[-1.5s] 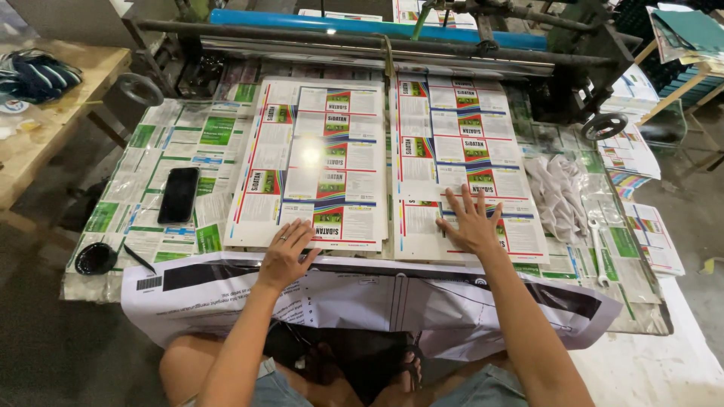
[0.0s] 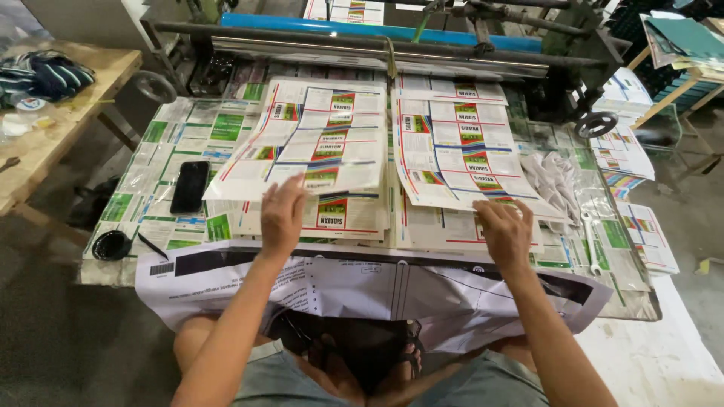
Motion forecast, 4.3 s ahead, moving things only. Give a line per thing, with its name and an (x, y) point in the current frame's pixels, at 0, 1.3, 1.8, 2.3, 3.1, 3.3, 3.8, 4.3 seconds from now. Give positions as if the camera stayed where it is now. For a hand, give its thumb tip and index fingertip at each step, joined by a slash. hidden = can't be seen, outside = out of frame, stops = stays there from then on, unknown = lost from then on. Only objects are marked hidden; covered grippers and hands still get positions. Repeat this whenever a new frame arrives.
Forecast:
printed label sheet: (311, 138) (326, 107) (334, 75) (334, 75) hidden hidden hidden hidden
printed label sheet: (464, 156) (456, 120) (463, 143) (461, 125) (458, 108) (459, 103) (459, 84) (459, 84)
printed label sheet: hidden (325, 142) (325, 142) (325, 142) (323, 125) (324, 127) (326, 135) (330, 128)
printed label sheet: hidden hidden hidden hidden (466, 179) (466, 179) (466, 179) (474, 147)
left hand: (307, 197)/(306, 192) (325, 170)/(329, 160) (327, 221)/(316, 197) (331, 229)/(322, 204) (317, 227)/(324, 216) (315, 227)/(322, 218) (320, 210)/(315, 211) (320, 211)/(320, 208)
right hand: (470, 218)/(468, 210) (484, 189)/(479, 180) (449, 243)/(452, 217) (442, 219)/(450, 189) (440, 194)/(449, 165) (438, 194)/(449, 165) (455, 244)/(458, 207) (473, 230)/(469, 211)

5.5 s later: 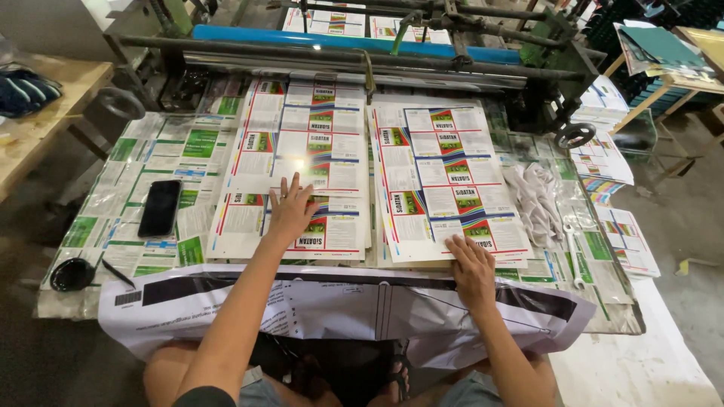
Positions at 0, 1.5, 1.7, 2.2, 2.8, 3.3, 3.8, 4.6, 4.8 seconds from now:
printed label sheet: (303, 136) (309, 89) (309, 89) hidden hidden hidden hidden hidden hidden
printed label sheet: (446, 179) (445, 160) (442, 152) (441, 138) (434, 124) (434, 124) hidden hidden hidden
printed label sheet: (292, 226) (292, 226) (292, 226) (292, 226) (277, 192) (277, 208) (299, 190) (307, 134) (309, 126)
printed label sheet: hidden hidden hidden (449, 225) (449, 225) (445, 198) (455, 189) (450, 172) (449, 168)
left hand: (319, 206)/(311, 186) (302, 261)/(295, 235) (300, 260)/(293, 242) (298, 258)/(295, 244) (294, 258)/(293, 246) (288, 239)/(285, 239) (298, 252)/(295, 235) (301, 205)/(308, 195) (304, 195)/(309, 185)
right hand: (455, 261)/(449, 240) (432, 246)/(443, 215) (428, 238)/(440, 206) (426, 221)/(438, 190) (428, 273)/(436, 226) (454, 245)/(451, 241) (454, 261)/(451, 245) (448, 255)/(448, 239) (446, 255)/(447, 238)

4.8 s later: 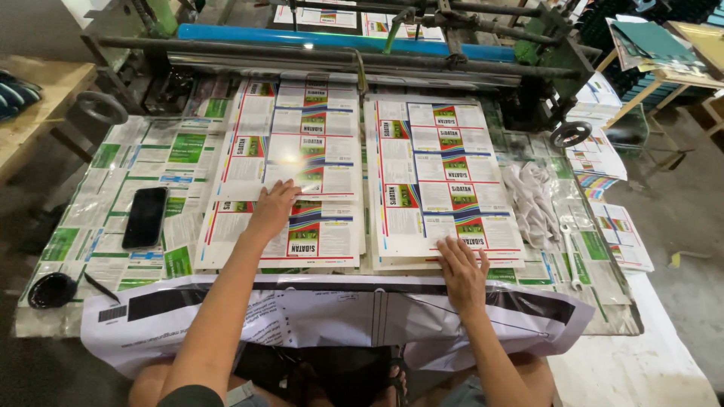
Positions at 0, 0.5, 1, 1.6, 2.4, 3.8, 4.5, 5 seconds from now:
printed label sheet: (294, 133) (289, 114) (289, 114) (289, 114) hidden hidden hidden hidden
printed label sheet: (441, 175) (445, 186) (448, 191) (444, 162) (440, 142) hidden hidden hidden
printed label sheet: (283, 232) (283, 232) (283, 232) (281, 197) (289, 191) (295, 146) (295, 132) (287, 113)
printed label sheet: hidden hidden hidden hidden (451, 218) (444, 180) (441, 181) (437, 185)
left hand: (293, 200)/(298, 191) (305, 256)/(297, 229) (304, 268)/(298, 240) (292, 261)/(292, 253) (288, 258)/(288, 253) (298, 210)/(298, 201) (306, 212)/(300, 194) (283, 254)/(275, 235)
right hand: (440, 260)/(440, 242) (444, 260)/(442, 243) (435, 274)/(441, 246) (430, 245)/(440, 214) (423, 239)/(432, 205) (453, 263)/(450, 254) (449, 263)/(449, 259) (457, 256)/(462, 259)

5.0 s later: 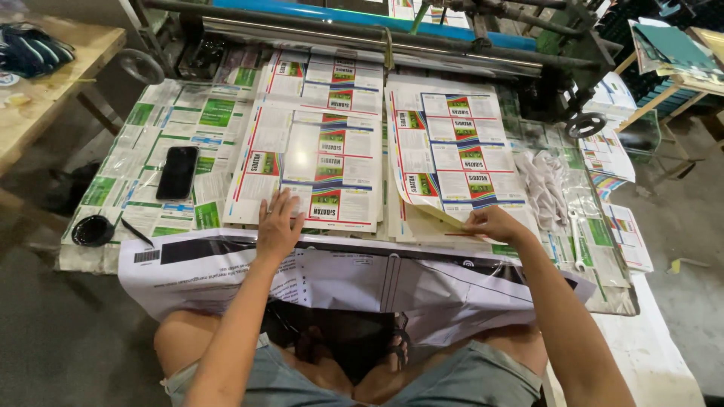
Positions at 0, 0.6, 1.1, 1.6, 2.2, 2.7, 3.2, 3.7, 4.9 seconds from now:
printed label sheet: (452, 156) (458, 153) (460, 131) (456, 118) (462, 95) (462, 95) hidden hidden hidden
printed label sheet: (309, 164) (309, 164) (309, 164) (322, 128) (329, 139) (331, 140) (332, 114) (334, 101) (331, 67)
printed label sheet: hidden hidden (474, 192) (474, 192) (474, 192) (480, 163) (478, 141) (472, 136) (457, 132)
printed label sheet: hidden hidden hidden hidden hidden hidden (311, 200) (311, 200) (314, 150)
left hand: (303, 215)/(296, 197) (302, 217)/(295, 200) (319, 232)/(310, 206) (313, 227)/(314, 216) (309, 200)/(305, 198) (312, 216)/(312, 203) (314, 191)/(315, 184) (321, 166)/(323, 161) (303, 226)/(311, 216)
right hand: (465, 229)/(469, 232) (463, 233)/(451, 217) (451, 206)/(446, 191) (449, 182)/(442, 167) (448, 250)/(442, 223) (458, 235)/(453, 223) (458, 238)/(454, 218) (457, 235)/(455, 216) (452, 209)/(449, 195)

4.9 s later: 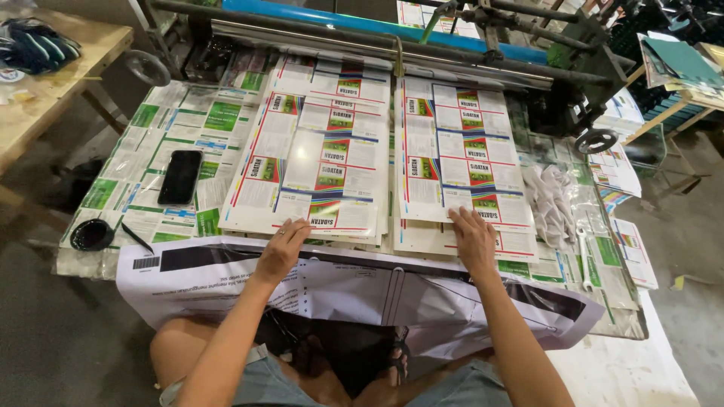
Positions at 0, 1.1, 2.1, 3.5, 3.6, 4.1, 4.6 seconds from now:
printed label sheet: (462, 149) (460, 117) hidden hidden hidden hidden hidden
printed label sheet: (313, 162) (319, 141) (328, 121) (329, 79) (329, 79) hidden hidden
printed label sheet: (466, 241) (466, 241) (489, 156) (458, 156) (459, 151) (456, 134) (457, 125)
printed label sheet: hidden hidden (306, 211) (314, 163) (314, 157) (317, 149) (320, 151)
left hand: (300, 238)/(308, 229) (307, 213)/(305, 199) (317, 185)/(316, 178) (306, 239)/(312, 229) (307, 239)/(311, 231) (311, 232)/(310, 229) (308, 231)/(308, 225)
right hand: (453, 225)/(451, 210) (444, 256)/(441, 226) (452, 249)/(450, 230) (449, 227)/(445, 212) (447, 219)/(444, 206) (448, 196)/(444, 184) (445, 222)/(447, 200)

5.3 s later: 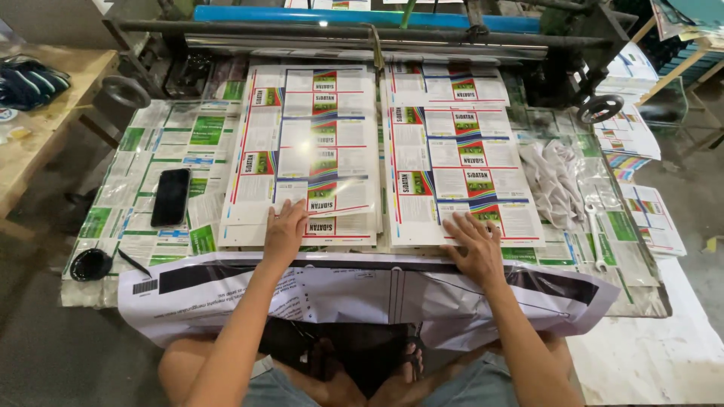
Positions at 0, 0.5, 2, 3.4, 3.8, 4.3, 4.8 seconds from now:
printed label sheet: (305, 141) (310, 123) (306, 79) hidden hidden hidden hidden
printed label sheet: (458, 172) (457, 157) (449, 161) (452, 115) (449, 98) (449, 98) hidden
printed label sheet: hidden (286, 196) (286, 196) (296, 163) (296, 166) (300, 141) (307, 119)
printed label sheet: hidden hidden hidden (466, 196) (466, 196) (460, 169) (456, 157)
left hand: (306, 218)/(305, 214) (310, 195)/(308, 183) (317, 245)/(317, 224) (310, 235)/(308, 227) (294, 221)/(291, 210) (308, 208)/(304, 200) (311, 185)/(308, 175)
right hand: (443, 246)/(445, 220) (446, 242)/(445, 221) (454, 241)/(448, 222) (437, 215)/(436, 193) (443, 249)/(441, 224) (453, 238)/(450, 229) (449, 241)/(450, 235)

